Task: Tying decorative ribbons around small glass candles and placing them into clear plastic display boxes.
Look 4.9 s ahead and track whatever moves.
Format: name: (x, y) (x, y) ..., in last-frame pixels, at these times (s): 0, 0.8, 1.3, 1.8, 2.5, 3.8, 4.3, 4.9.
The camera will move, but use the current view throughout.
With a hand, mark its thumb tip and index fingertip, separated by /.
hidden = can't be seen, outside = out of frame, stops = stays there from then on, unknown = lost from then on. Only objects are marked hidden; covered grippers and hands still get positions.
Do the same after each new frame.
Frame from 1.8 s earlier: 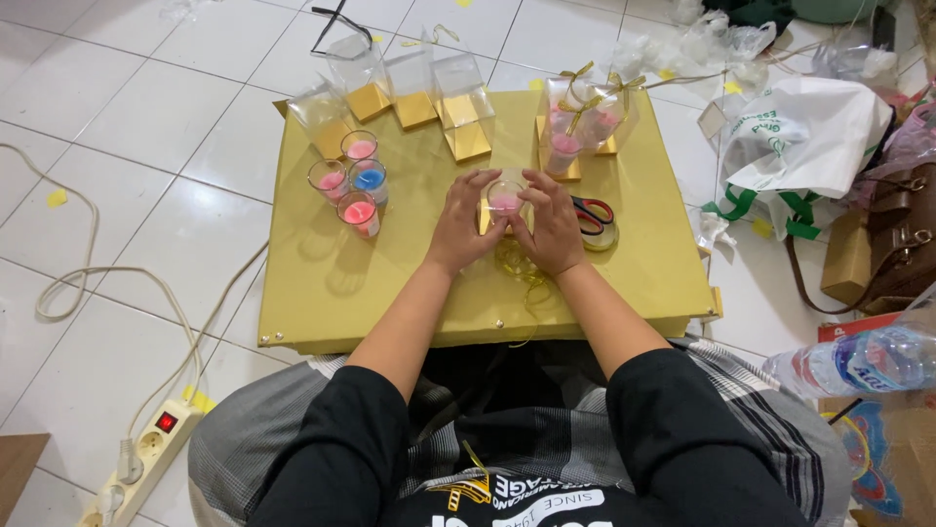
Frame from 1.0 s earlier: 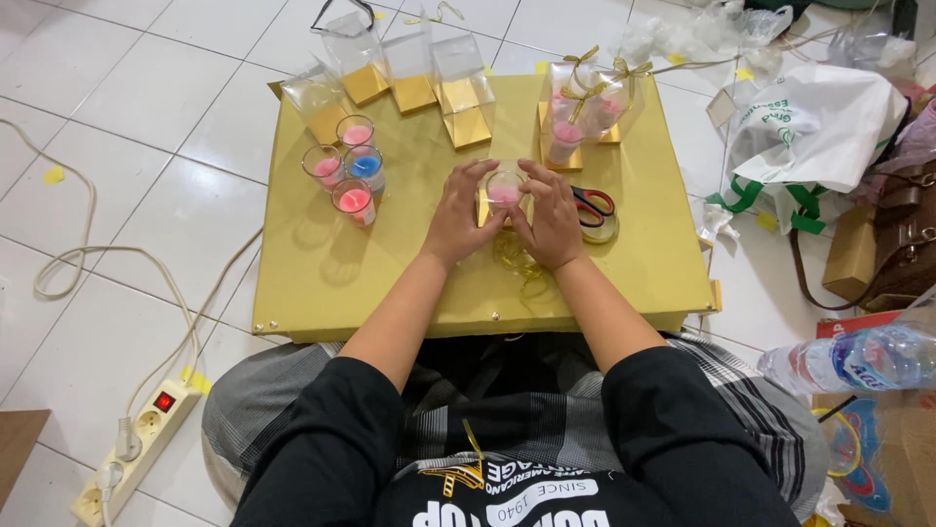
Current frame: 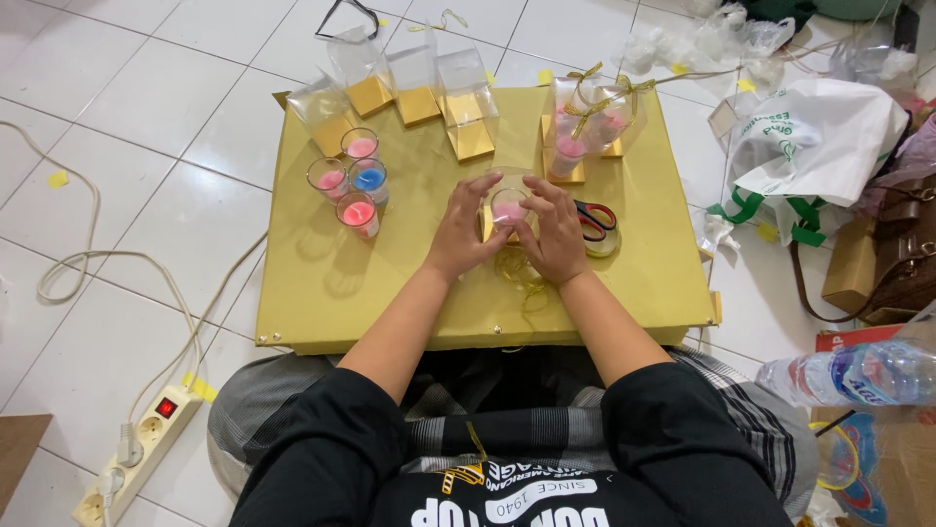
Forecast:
clear display box with pink candle inside: (507, 214) (505, 205) (498, 206) (501, 202) (507, 196) (513, 181) (513, 181) (504, 187)
left hand: (514, 231)/(502, 175) (511, 228)/(500, 174) (509, 225)/(494, 171) (511, 223)/(494, 165) (517, 220)/(501, 160) (538, 190)/(543, 168) (537, 180)/(535, 177) (483, 166)/(495, 155)
right hand: (516, 221)/(522, 206) (523, 218)/(519, 216) (526, 169)/(509, 173) (510, 183)/(507, 171) (501, 200)/(518, 165) (597, 52)/(561, 85) (610, 50)/(576, 79) (505, 164)/(537, 153)

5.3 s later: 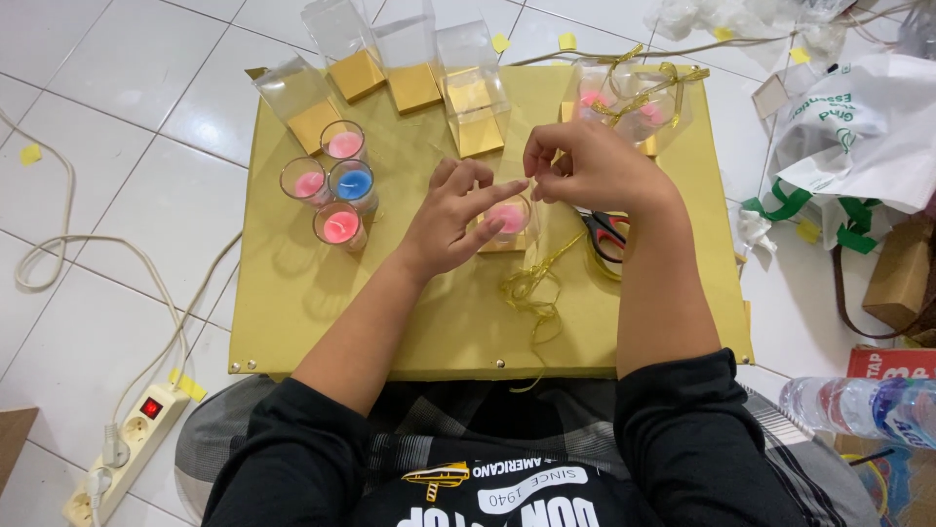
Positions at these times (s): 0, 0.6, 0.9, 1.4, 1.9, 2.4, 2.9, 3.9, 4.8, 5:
clear display box with pink candle inside: (506, 221) (511, 222) (510, 221) (509, 212) (502, 217) (502, 219) (501, 215) (503, 213) (484, 217) (489, 215)
left hand: (504, 224)/(526, 184) (509, 214)/(517, 195) (514, 221)/(501, 197) (502, 212)/(512, 185) (503, 206)/(516, 179) (497, 201)/(496, 183) (490, 209)/(488, 205) (522, 240)/(494, 143) (506, 225)/(477, 205) (510, 224)/(489, 205)
right hand: (555, 181)/(538, 177) (556, 183)/(523, 190) (554, 181)/(531, 190) (557, 171)/(530, 180) (542, 176)/(521, 186) (540, 182)/(515, 188) (537, 175)/(515, 186) (519, 181)/(511, 195) (494, 211)/(505, 210) (514, 196)/(504, 203)

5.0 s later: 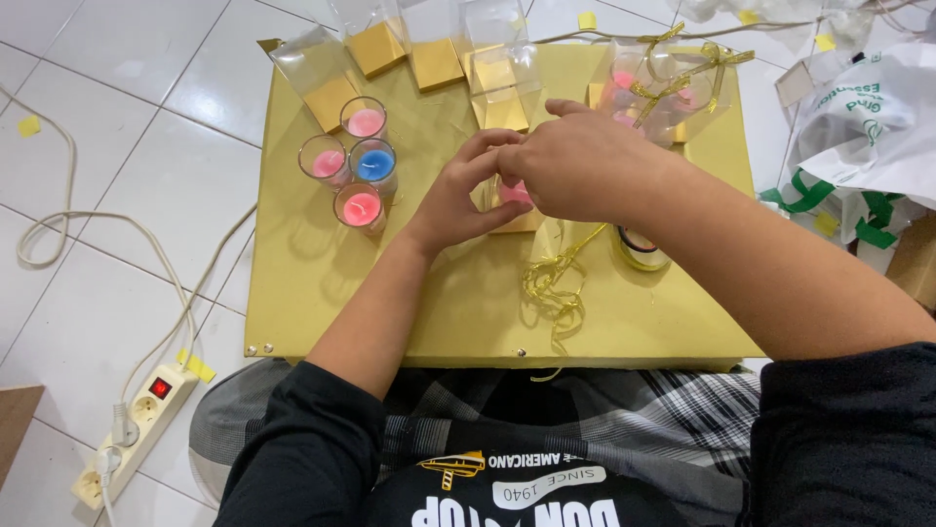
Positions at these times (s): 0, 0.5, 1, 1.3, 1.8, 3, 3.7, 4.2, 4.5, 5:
left hand: (533, 208)/(512, 187) (523, 229)/(512, 200) (506, 226)/(495, 197) (498, 228)/(492, 198) (496, 230)/(491, 203) (500, 225)/(500, 188) (510, 205)/(488, 167) (499, 190)/(513, 171) (505, 196)/(507, 178) (503, 176)/(489, 141)
right hand: (539, 179)/(526, 186) (540, 178)/(557, 165) (549, 183)/(535, 172) (545, 181)/(532, 167) (522, 198)/(542, 166) (531, 203)/(532, 192) (541, 201)/(545, 189) (533, 185)/(538, 174) (531, 184)/(536, 177) (527, 178)/(546, 149)

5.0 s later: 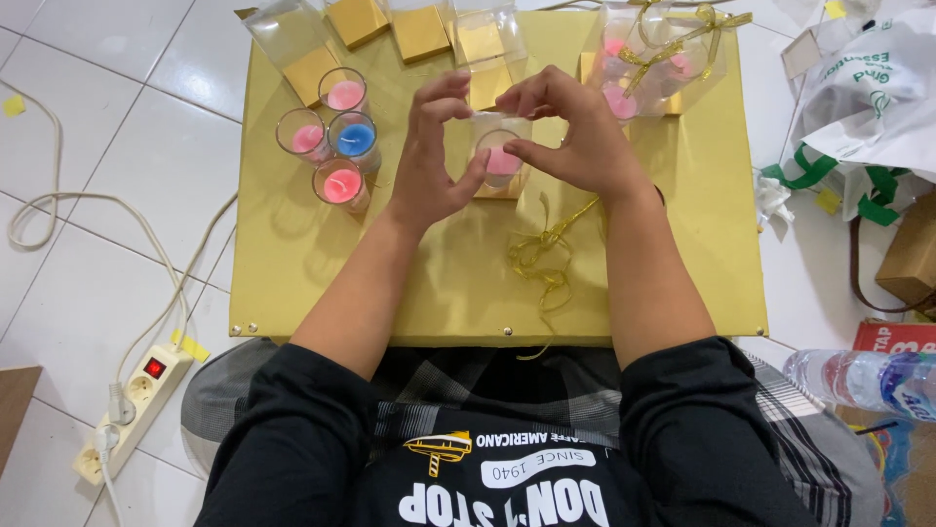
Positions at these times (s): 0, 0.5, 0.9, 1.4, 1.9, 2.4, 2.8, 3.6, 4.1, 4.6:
clear display box with pink candle inside: (499, 160) (502, 155) (502, 155) (502, 155) (489, 163) (481, 200) stops
gold ribbon: (541, 259) (550, 275) (544, 233) (547, 166) (523, 161) (534, 138) (534, 99) (497, 125) (514, 113) (535, 70)
left hand: (487, 150)/(471, 112) (543, 295)/(557, 250) (532, 220)/(523, 226) (523, 191)/(514, 153) (483, 161)/(468, 112) (474, 153)/(471, 155) (472, 150)/(471, 142) (484, 118)/(472, 106) (461, 109)/(455, 93) (418, 86)/(422, 77)
right hand: (512, 151)/(531, 119) (553, 133)/(555, 132) (552, 249)/(561, 213) (572, 146)/(562, 153) (540, 132)/(513, 123) (536, 96)/(534, 111) (564, 81)/(556, 50) (525, 121)/(519, 104) (564, 84)/(564, 63) (623, 54)/(630, 38)

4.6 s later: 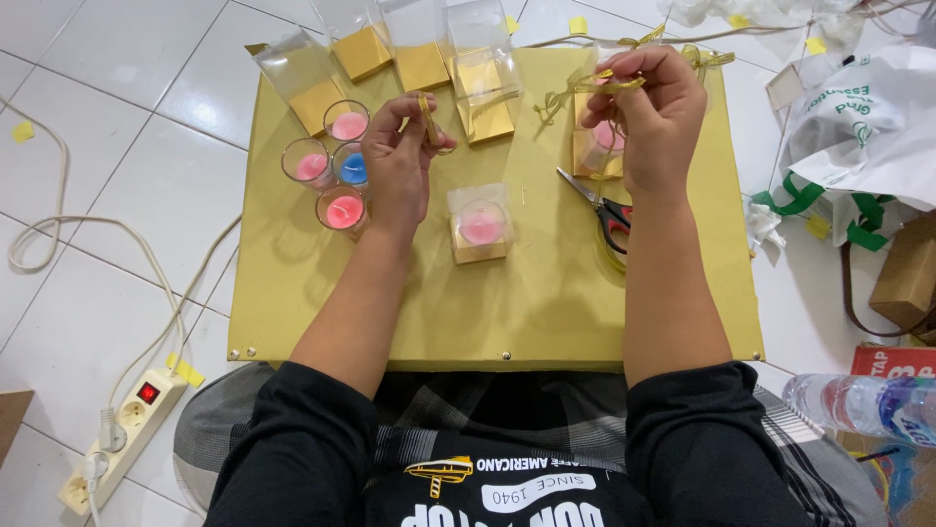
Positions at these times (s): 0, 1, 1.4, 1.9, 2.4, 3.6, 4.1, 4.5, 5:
gold ribbon: (534, 101) (511, 102) (511, 98) (482, 126) (421, 94) (488, 126) (491, 95) (544, 83) (537, 128)
left hand: (422, 114)/(426, 106) (472, 135)/(474, 127) (426, 107)/(430, 104) (476, 136)/(472, 130) (410, 99)/(426, 89) (478, 132)/(497, 99) (403, 100)/(427, 65) (470, 133)/(497, 129) (491, 162)/(499, 108)
right hand: (618, 87)/(624, 73) (593, 100)/(575, 87) (655, 75)/(647, 70) (512, 160)/(514, 127) (632, 59)/(608, 64) (515, 136)/(493, 140) (569, 109)/(553, 118) (670, 78)/(659, 97) (568, 121)/(559, 137)

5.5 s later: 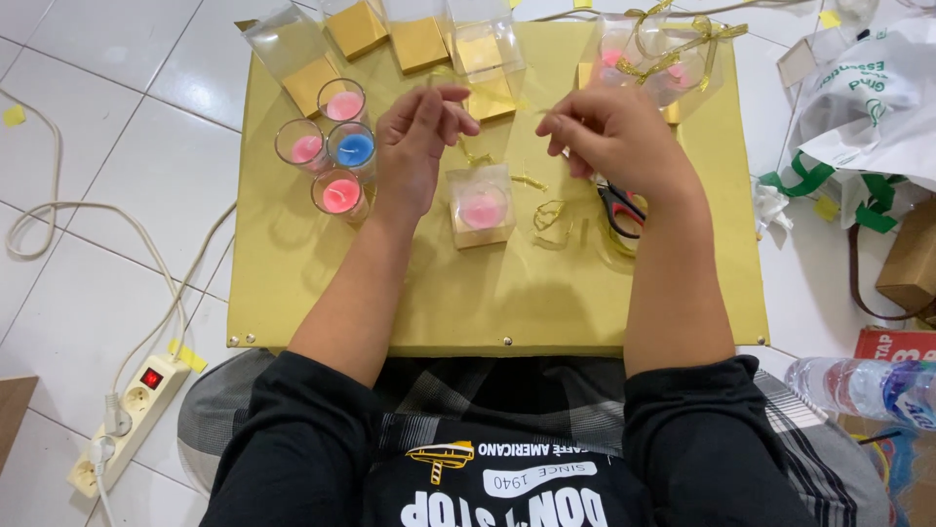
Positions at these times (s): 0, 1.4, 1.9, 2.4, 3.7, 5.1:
gold ribbon: (490, 100) (446, 109) (441, 102) (506, 116) (487, 168) (482, 174)
empty clear display box with gold base: (488, 79) (504, 100) (520, 102) stops
left hand: (433, 96)/(462, 93) (447, 101)/(465, 112) (443, 101)/(461, 102) (487, 135)/(491, 132) (474, 148)/(463, 154) (481, 188)/(465, 197)
right hand: (550, 126)/(547, 137) (532, 131)/(504, 52) (491, 227)/(485, 162) (531, 96)/(515, 102) (494, 212)/(488, 178) (494, 179)/(495, 184)

